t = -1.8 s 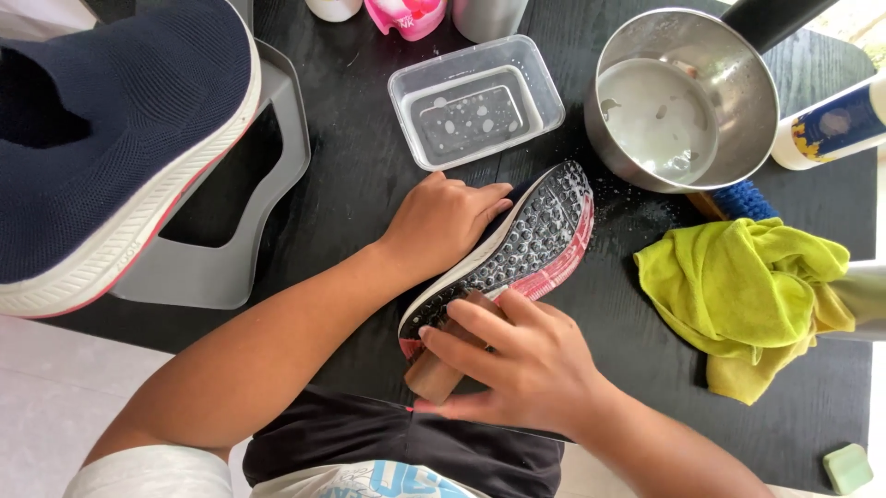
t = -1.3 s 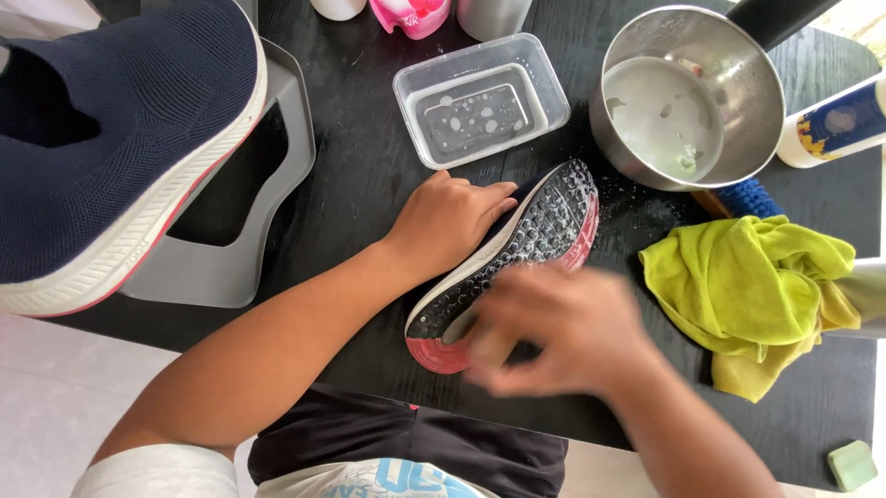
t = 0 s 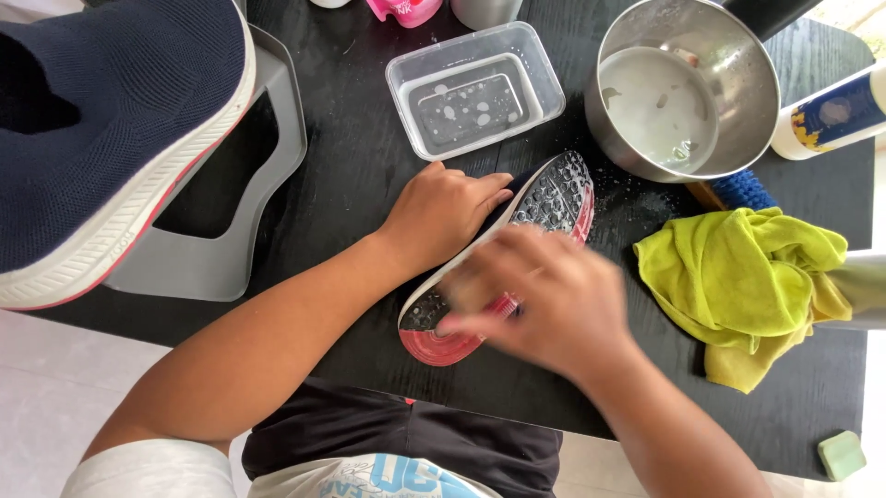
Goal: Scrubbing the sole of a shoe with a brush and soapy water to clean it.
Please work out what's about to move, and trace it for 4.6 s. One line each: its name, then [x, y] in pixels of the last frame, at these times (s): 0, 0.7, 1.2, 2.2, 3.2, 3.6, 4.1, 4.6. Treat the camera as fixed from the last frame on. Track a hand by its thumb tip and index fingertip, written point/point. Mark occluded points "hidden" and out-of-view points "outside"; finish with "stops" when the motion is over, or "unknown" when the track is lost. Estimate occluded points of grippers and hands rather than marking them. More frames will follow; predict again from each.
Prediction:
navy sneaker with black and red sole: [505, 228] [495, 264] [498, 259] [499, 249] [466, 278] [463, 278] [458, 277] [465, 275]
brown wooden scrub brush: [473, 286] [604, 193] [456, 309] [467, 301] [585, 198] [596, 189] [579, 203] [542, 227]
left hand: [505, 195]/[509, 180] [504, 199]/[509, 183] [501, 194]/[500, 188] [501, 197]/[487, 199] [486, 214]/[484, 213] [484, 215]/[491, 213] [485, 212]/[491, 205] [485, 209]/[496, 199]
right hand: [435, 336]/[467, 266] [575, 205]/[616, 192] [454, 327]/[477, 288] [461, 326]/[478, 277] [563, 224]/[591, 201] [567, 218]/[601, 190] [552, 231]/[592, 197] [530, 250]/[556, 208]

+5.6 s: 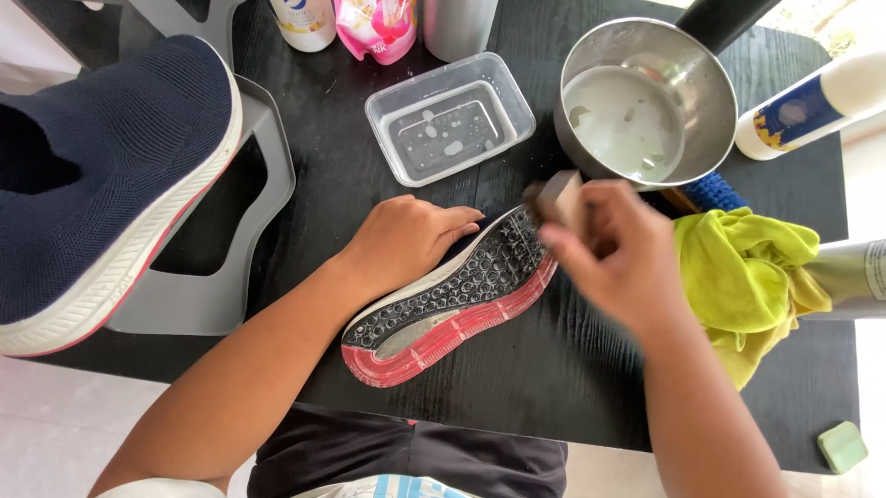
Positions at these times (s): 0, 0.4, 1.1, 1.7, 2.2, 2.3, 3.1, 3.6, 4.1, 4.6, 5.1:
brown wooden scrub brush: [562, 208] [544, 220] [535, 235] [509, 259] [537, 229] [570, 208] [566, 206] [572, 218] [542, 230] [540, 229] [566, 204]
right hand: [539, 237]/[574, 208] [532, 241]/[560, 212] [522, 259]/[545, 215] [493, 282]/[515, 235] [511, 256]/[538, 221] [538, 234]/[574, 199] [539, 230]/[573, 198] [546, 255]/[573, 216] [526, 263]/[551, 222] [526, 250]/[547, 209] [545, 223]/[580, 186]

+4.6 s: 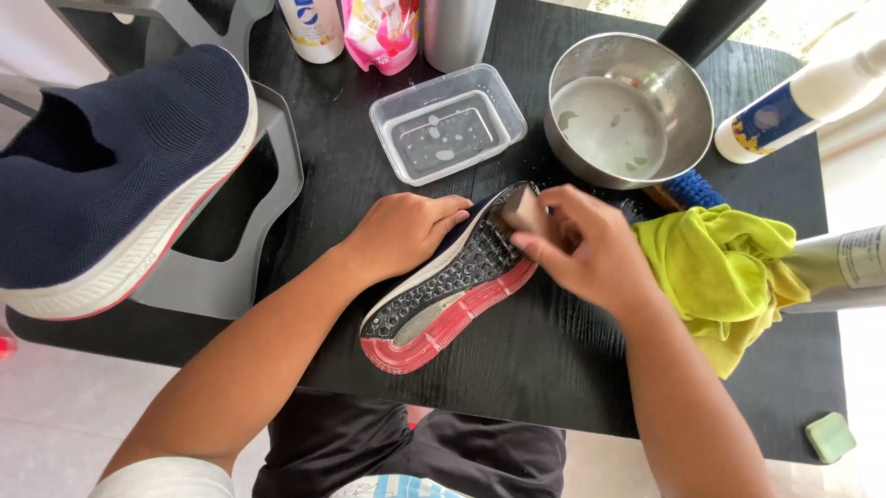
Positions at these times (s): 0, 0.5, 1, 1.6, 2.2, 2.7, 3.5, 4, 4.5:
brown wooden scrub brush: [530, 220] [555, 199] [546, 205] [539, 213] [533, 212] [549, 207] [533, 220] [527, 228] [518, 231]
right hand: [517, 239]/[536, 202] [535, 216]/[568, 182] [523, 238]/[551, 208] [517, 244]/[550, 209] [514, 244]/[539, 211] [525, 241]/[555, 206] [515, 250]/[541, 216] [515, 250]/[537, 215] [510, 257]/[528, 218]

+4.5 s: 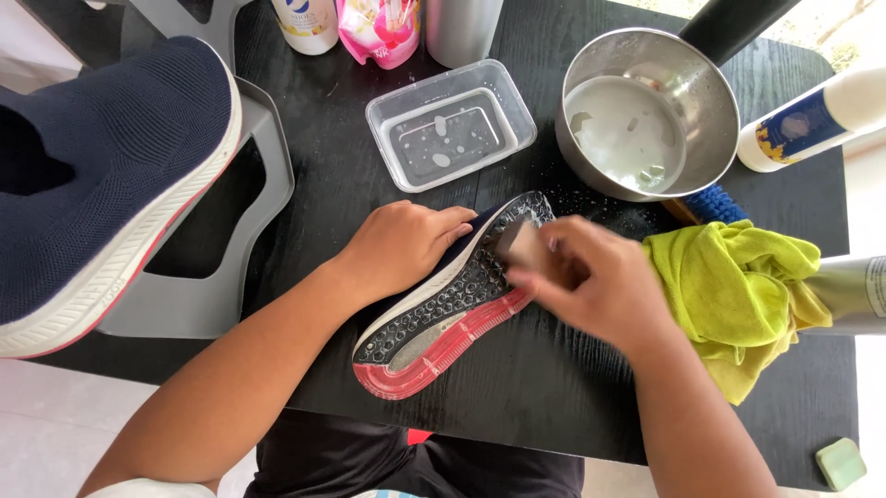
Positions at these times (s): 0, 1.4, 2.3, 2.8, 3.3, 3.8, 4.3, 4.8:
brown wooden scrub brush: [526, 249] [547, 223] [465, 339] [569, 213] [525, 246] [522, 244] [504, 280] [479, 307]
right hand: [517, 278]/[537, 235] [523, 248]/[561, 213] [455, 368]/[474, 321] [546, 231]/[586, 204] [506, 284]/[526, 248] [501, 283]/[525, 245] [487, 310]/[509, 273] [467, 328]/[491, 282]

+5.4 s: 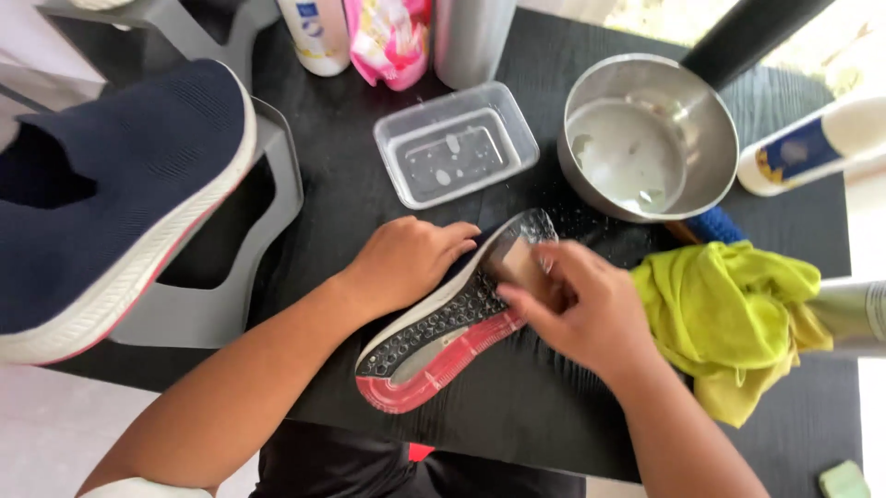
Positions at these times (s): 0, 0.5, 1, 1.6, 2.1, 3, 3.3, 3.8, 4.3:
brown wooden scrub brush: [523, 268] [552, 242] [553, 237] [538, 246] [552, 235] [573, 226] [522, 264] [553, 232] [512, 271]
right hand: [503, 292]/[531, 250] [526, 272]/[554, 235] [525, 264]/[561, 232] [524, 279]/[550, 239] [530, 253]/[564, 216] [540, 253]/[576, 218] [501, 299]/[523, 258] [529, 268]/[560, 227] [494, 297]/[529, 254]

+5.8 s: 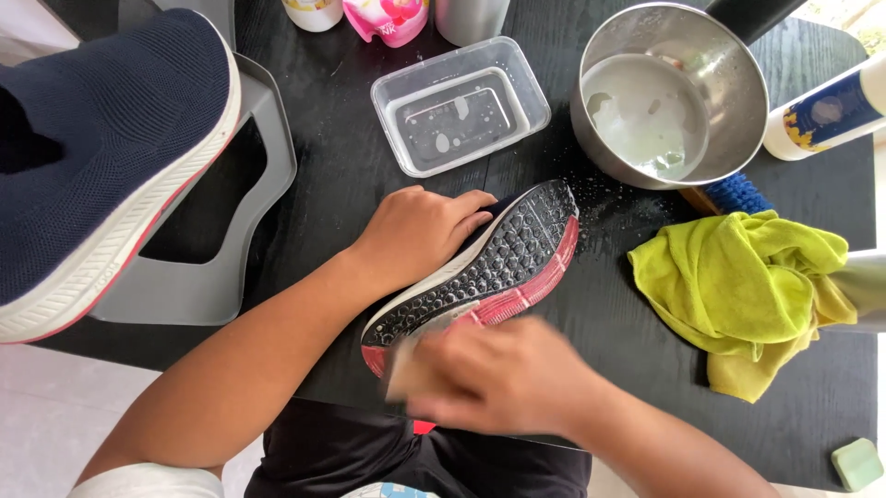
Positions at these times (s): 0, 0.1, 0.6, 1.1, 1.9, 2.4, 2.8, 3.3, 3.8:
navy sneaker with black and red sole: [473, 279] [474, 280] [457, 294] stops
brown wooden scrub brush: [414, 371] [419, 372] [567, 207] [587, 201] [589, 204] [559, 216] [556, 218] [556, 215] [588, 201]
left hand: [485, 216]/[490, 202] [485, 217]/[491, 202] [471, 222]/[476, 214] stops
right hand: [422, 385]/[435, 331] [429, 395]/[443, 350] [553, 228]/[593, 202] [564, 220]/[600, 183] [557, 232]/[600, 191] [547, 242]/[581, 198] [544, 241]/[581, 199] [542, 247]/[572, 204] [562, 228]/[600, 188]

